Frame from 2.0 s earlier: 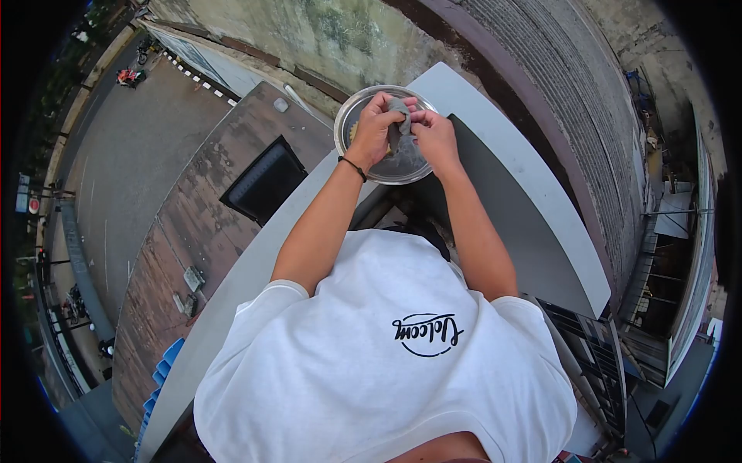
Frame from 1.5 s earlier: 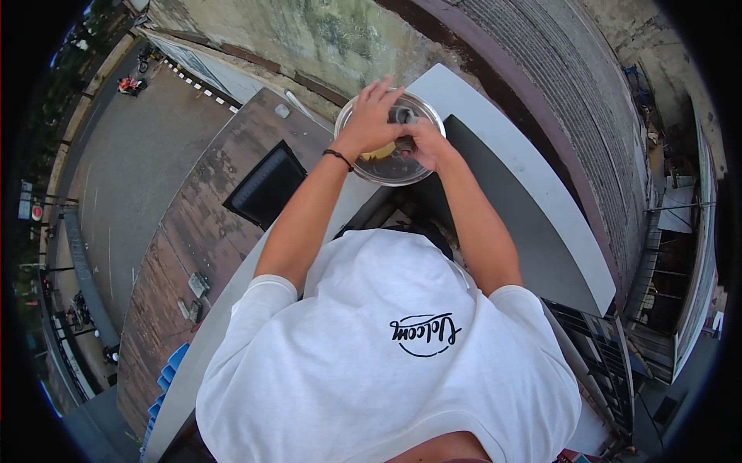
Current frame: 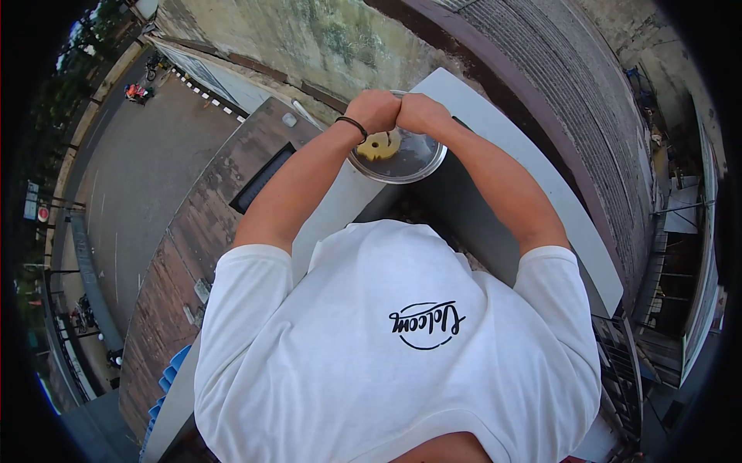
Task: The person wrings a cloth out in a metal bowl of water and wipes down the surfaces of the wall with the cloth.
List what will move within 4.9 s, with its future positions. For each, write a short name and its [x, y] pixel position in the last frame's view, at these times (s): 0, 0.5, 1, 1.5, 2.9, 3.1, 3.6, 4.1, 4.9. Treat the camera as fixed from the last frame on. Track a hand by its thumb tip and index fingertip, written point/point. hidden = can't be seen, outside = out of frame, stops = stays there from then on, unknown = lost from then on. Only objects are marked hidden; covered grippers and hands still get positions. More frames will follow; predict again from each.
grey cloth: hidden hidden hidden [495, 145] [607, 281] [599, 274] [601, 262] [610, 259] [610, 264]
left hand: [389, 117]/[386, 115] [389, 113]/[387, 110] [388, 118]/[386, 118] [449, 137]/[459, 104] [599, 267]/[609, 259] [598, 266]/[607, 259] [627, 205]/[617, 216] [604, 165]/[613, 198] [573, 196]/[557, 202]
right hand: [405, 118]/[407, 116] [404, 112]/[404, 112] [401, 120]/[398, 119] [489, 154]/[496, 149] [643, 310]/[632, 280] [647, 300]/[634, 269] [591, 271]/[596, 269] [616, 260]/[614, 266] [602, 271]/[612, 268]

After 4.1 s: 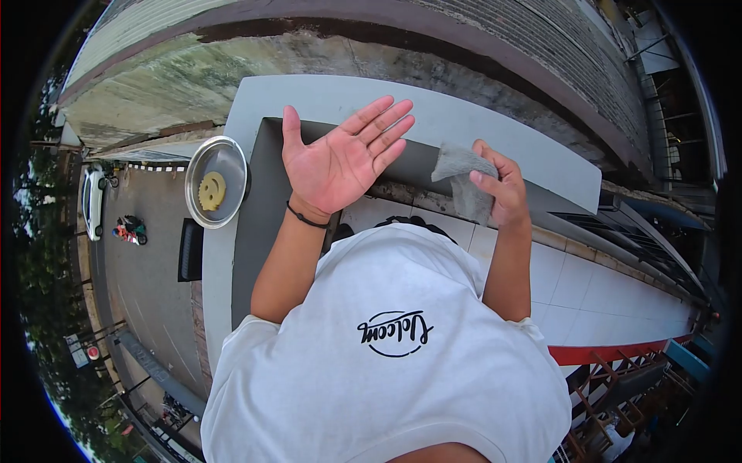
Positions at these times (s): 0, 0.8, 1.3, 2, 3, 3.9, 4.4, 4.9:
grey cloth: [466, 179] [554, 150] [350, 96] [416, 111] [443, 117] [499, 129] [552, 142] [594, 159]
left hand: [286, 103]/[392, 100] [350, 135]/[369, 141] [293, 196]/[306, 199] [280, 203]/[289, 206] [341, 151]/[334, 137] [408, 103]/[400, 83] stops
right hand: [474, 176]/[488, 183] [543, 165]/[561, 154] [333, 124]/[358, 92] [397, 126]/[425, 108] [441, 134]/[452, 113] [498, 145]/[511, 128] [539, 155]/[556, 146] [586, 167]/[599, 165]

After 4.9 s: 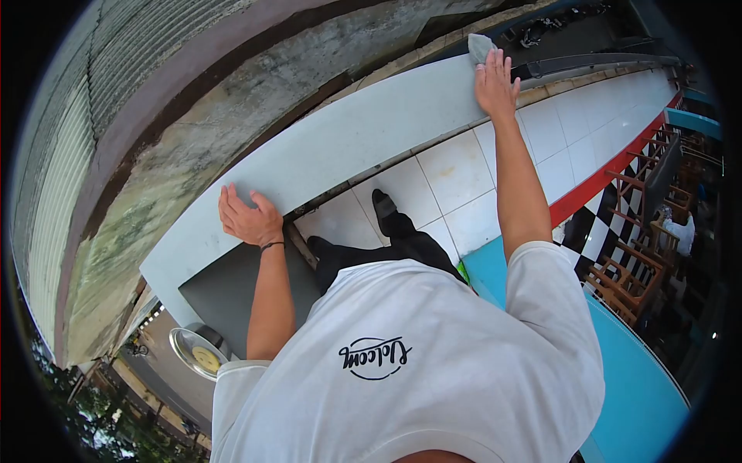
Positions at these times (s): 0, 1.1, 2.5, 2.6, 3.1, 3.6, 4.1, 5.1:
grey cloth: [481, 49] [201, 235] [361, 305] [394, 296] [448, 274] [417, 211] [472, 165] [502, 117]
left hand: [251, 193]/[232, 183] [236, 350]/[218, 347] [345, 304]/[333, 307] [375, 298]/[363, 302] [425, 289]/[411, 293] [409, 194]/[401, 195] [368, 205]/[357, 204] [268, 165]/[231, 171]
right hand: [477, 67]/[491, 51] [216, 246]/[201, 226] [376, 311]/[376, 298] [414, 306]/[412, 291] [472, 270]/[475, 260] [432, 202]/[411, 192] [485, 165]/[475, 149] [457, 118]/[493, 110]

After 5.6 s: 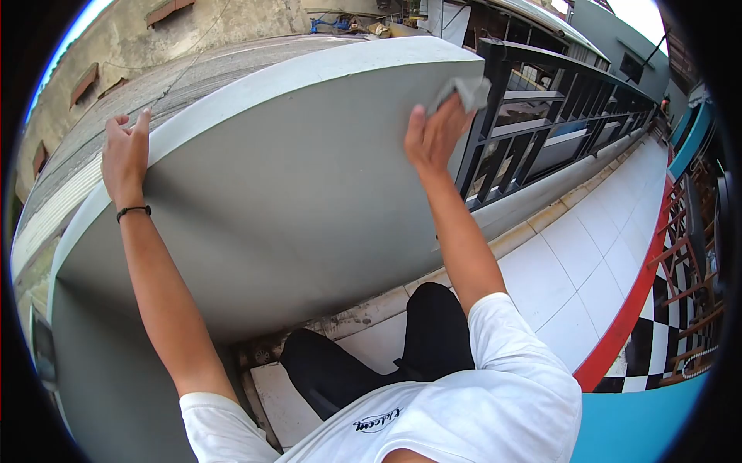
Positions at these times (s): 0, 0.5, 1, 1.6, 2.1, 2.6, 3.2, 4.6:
grey cloth: [464, 95] [434, 153] [394, 183] [405, 190] [317, 156] [336, 81] [330, 99] [239, 241]
left hand: [143, 111]/[122, 120] [150, 113]/[133, 123] [143, 115]/[128, 125] [140, 113]/[127, 126] [138, 113]/[132, 129] [138, 115]/[134, 131] [137, 117]/[134, 131] [135, 126]/[129, 143]
right hand: [402, 115]/[448, 95] [392, 171]/[424, 146] [360, 206]/[391, 173] [369, 211]/[393, 176] [299, 210]/[318, 160] [274, 150]/[316, 92] [267, 160]/[311, 106] [250, 254]/[234, 226]

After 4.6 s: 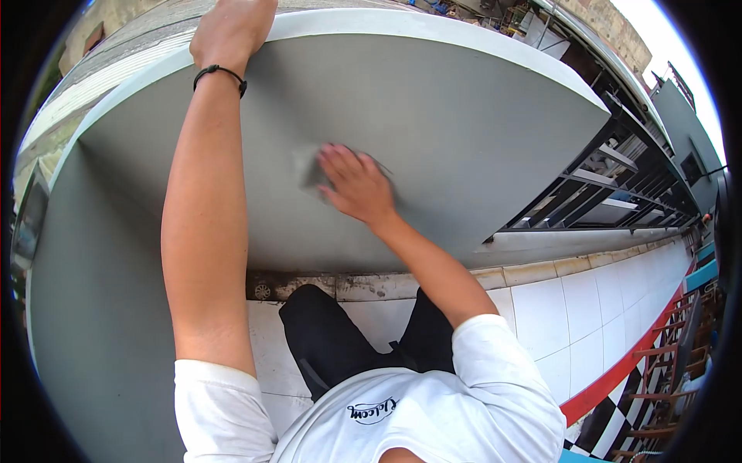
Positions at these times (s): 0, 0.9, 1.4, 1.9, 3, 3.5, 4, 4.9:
grey cloth: [319, 168] [427, 156] [279, 194] [185, 140] [611, 271] [573, 192] [494, 77] [483, 191]
left hand: outside/[242, 15] [143, 42]/[133, 50] [156, 61]/[159, 54] [154, 51]/[141, 57] [158, 47]/[142, 59] [159, 40]/[145, 54] [147, 59]/[142, 58] [130, 66]/[136, 61]
right hand: [323, 187]/[323, 151] [412, 160]/[453, 128] [289, 208]/[278, 183] [202, 152]/[186, 116] [640, 269]/[624, 244] [597, 195]/[591, 167] [450, 83]/[507, 69] [458, 188]/[497, 180]

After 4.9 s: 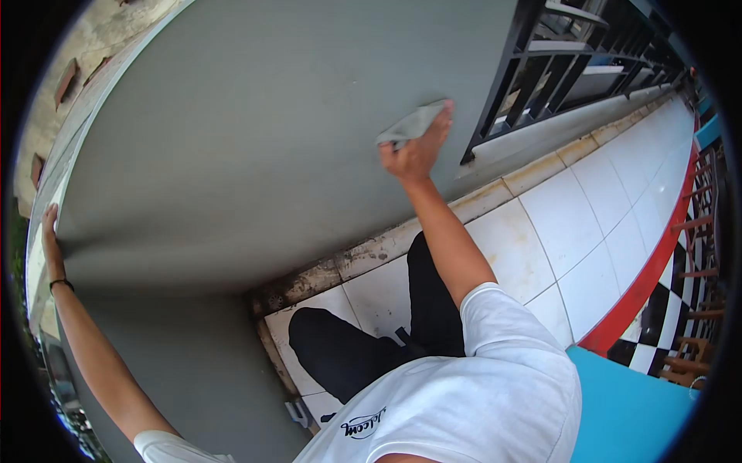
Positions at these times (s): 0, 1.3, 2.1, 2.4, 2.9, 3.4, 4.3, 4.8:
grey cloth: [414, 123] [433, 176] [424, 181] [433, 189] [299, 163] [407, 116] [316, 198] [346, 136]
left hand: [50, 212]/[53, 201] [45, 212]/[52, 202] [38, 217]/[45, 211] [37, 221]/[44, 214] [41, 217]/[47, 208] [53, 235]/[54, 222] [66, 224]/[66, 212] [73, 221]/[73, 210]
right hand: [381, 134]/[427, 102] [453, 161]/[450, 178] [438, 172]/[430, 183] [446, 180]/[434, 183] [268, 191]/[314, 155] [383, 108]/[442, 106] [294, 209]/[332, 184] [318, 147]/[377, 123]

